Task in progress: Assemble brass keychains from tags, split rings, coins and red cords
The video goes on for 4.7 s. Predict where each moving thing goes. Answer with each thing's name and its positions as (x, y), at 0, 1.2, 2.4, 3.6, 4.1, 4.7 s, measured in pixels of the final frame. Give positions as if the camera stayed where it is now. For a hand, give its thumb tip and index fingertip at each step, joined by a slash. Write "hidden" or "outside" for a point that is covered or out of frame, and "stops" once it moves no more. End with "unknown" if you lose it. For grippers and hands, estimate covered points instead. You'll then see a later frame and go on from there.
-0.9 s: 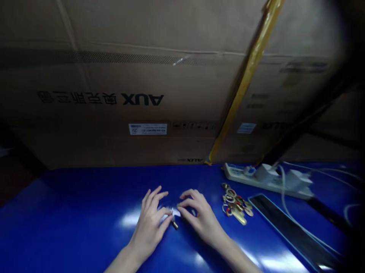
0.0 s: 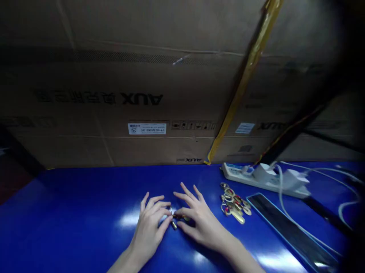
brass keychain with red cord: (175, 218) (176, 216) (171, 209) (155, 193) (175, 214) (170, 209)
flat brass tag: hidden hidden hidden (168, 208) (180, 218) (201, 234)
left hand: (171, 215)/(174, 216) (173, 219)/(178, 219) (169, 213)/(173, 213) (154, 194)/(156, 195) (172, 213)/(175, 215) (169, 211)/(171, 213)
right hand: (180, 220)/(174, 215) (180, 209)/(177, 209) (180, 208)/(175, 207) (172, 213)/(169, 214) (179, 205)/(175, 204) (195, 200)/(190, 201)

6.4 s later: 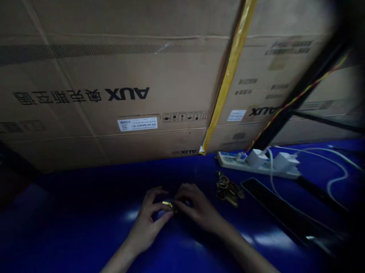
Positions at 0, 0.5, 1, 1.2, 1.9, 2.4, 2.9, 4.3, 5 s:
brass keychain with red cord: (168, 206) (150, 188) (167, 203) (169, 204) (165, 203) (170, 207) (170, 208) (168, 205) (168, 204)
flat brass tag: (175, 207) (169, 201) hidden hidden hidden hidden hidden hidden hidden
left hand: (171, 211)/(175, 211) (149, 189)/(152, 193) (166, 204)/(169, 206) (168, 206)/(171, 209) (163, 199)/(166, 206) (164, 206)/(166, 214) (166, 206)/(164, 214) (164, 209)/(168, 209) (166, 202)/(168, 212)
right hand: (175, 199)/(175, 203) (171, 204)/(169, 201) (173, 197)/(167, 196) (172, 199)/(165, 196) (167, 209)/(166, 220) (169, 201)/(166, 213) (174, 201)/(173, 215) (168, 211)/(166, 216) (169, 208)/(168, 214)

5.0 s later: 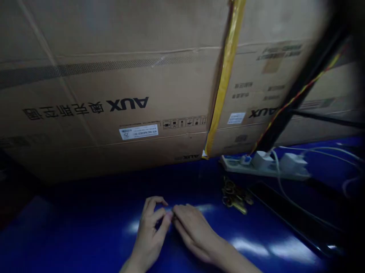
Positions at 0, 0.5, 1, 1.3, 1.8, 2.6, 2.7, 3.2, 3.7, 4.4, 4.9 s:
brass keychain with red cord: (172, 215) (175, 218) (132, 239) (121, 219) (110, 198) (103, 202) stops
brass keychain with red cord: hidden hidden (230, 201) (227, 198) (236, 202) (176, 214) (175, 216) (174, 216) (173, 216) (173, 217) (174, 222)
left hand: (170, 213)/(173, 224) (173, 207)/(179, 212) (141, 206)/(138, 223) (114, 193)/(109, 201) (119, 196)/(119, 190) (168, 202)/(169, 208) (167, 200)/(171, 207) (170, 206)/(172, 217) (174, 211)/(172, 224) (172, 207)/(171, 224) (171, 217)/(171, 225)
right hand: (174, 220)/(172, 226) (176, 215)/(168, 209) (234, 203)/(224, 199) (228, 202)/(225, 200) (226, 200)/(229, 206) (178, 207)/(177, 210) (177, 209)/(176, 213) (173, 227)/(166, 212) (177, 223)/(173, 226) (178, 219)/(175, 224) (180, 222)/(177, 226)

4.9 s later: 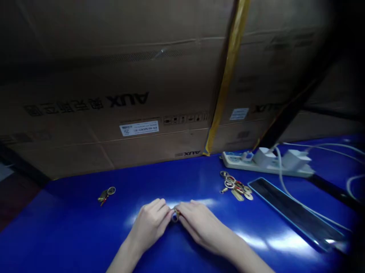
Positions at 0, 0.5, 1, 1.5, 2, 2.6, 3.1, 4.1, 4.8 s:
brass keychain with red cord: (175, 216) (173, 212) (175, 213) (175, 211) (173, 212) (170, 224) (165, 212) (154, 188) (153, 187)
brass keychain with red cord: hidden hidden hidden hidden hidden hidden (230, 181) (179, 205) (175, 200)
left hand: (172, 212)/(172, 219) (173, 204)/(174, 223) (174, 206)/(176, 228) (173, 207)/(175, 217) (170, 204)/(172, 211) (170, 198)/(179, 206) (157, 173)/(154, 181) (175, 193)/(178, 190) (167, 198)/(170, 200)
right hand: (181, 216)/(178, 220) (181, 215)/(178, 220) (182, 215)/(180, 220) (181, 214)/(179, 219) (178, 219)/(176, 223) (180, 217)/(170, 207) (229, 176)/(226, 173) (178, 194)/(176, 192) (173, 203)/(167, 195)

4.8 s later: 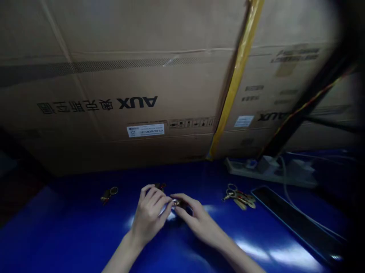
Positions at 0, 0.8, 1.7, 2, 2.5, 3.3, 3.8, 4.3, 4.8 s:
brass keychain with red cord: (178, 204) (178, 205) (177, 212) (175, 212) (179, 210) stops
left hand: (170, 201)/(173, 203) (172, 201)/(172, 207) (174, 201)/(171, 214) (175, 200)/(173, 214) (174, 212)/(176, 215) (174, 210)/(177, 210) stops
right hand: (176, 207)/(170, 198) (182, 204)/(184, 218) (177, 213)/(177, 229) (176, 215)/(176, 222) (181, 212)/(184, 223) (180, 213)/(183, 218) (178, 212)/(179, 211) (183, 207)/(179, 212) (182, 210)/(184, 219)

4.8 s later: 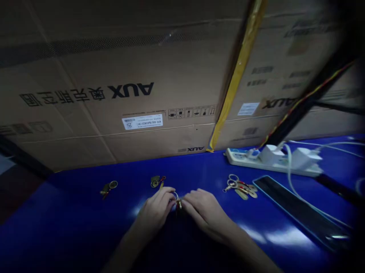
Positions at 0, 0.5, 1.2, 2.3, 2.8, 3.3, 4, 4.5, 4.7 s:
brass keychain with red cord: (179, 202) (186, 208) (178, 201) (175, 200) (178, 201) (177, 198) (178, 197) (174, 198) (177, 200)
left hand: (173, 201)/(177, 201) (178, 207)/(182, 206) (173, 203)/(175, 199) (171, 198)/(176, 195) (175, 197)/(179, 202) (178, 199)/(177, 198) (177, 198)/(177, 194) (173, 200)/(176, 198) (173, 203)/(178, 202)
right hand: (183, 202)/(185, 211) (185, 196)/(184, 205) (182, 201)/(180, 202) (178, 197)/(174, 204) (183, 193)/(178, 188) (182, 196)/(180, 197) (182, 200)/(181, 200) (178, 205)/(177, 195) (179, 200)/(179, 192)

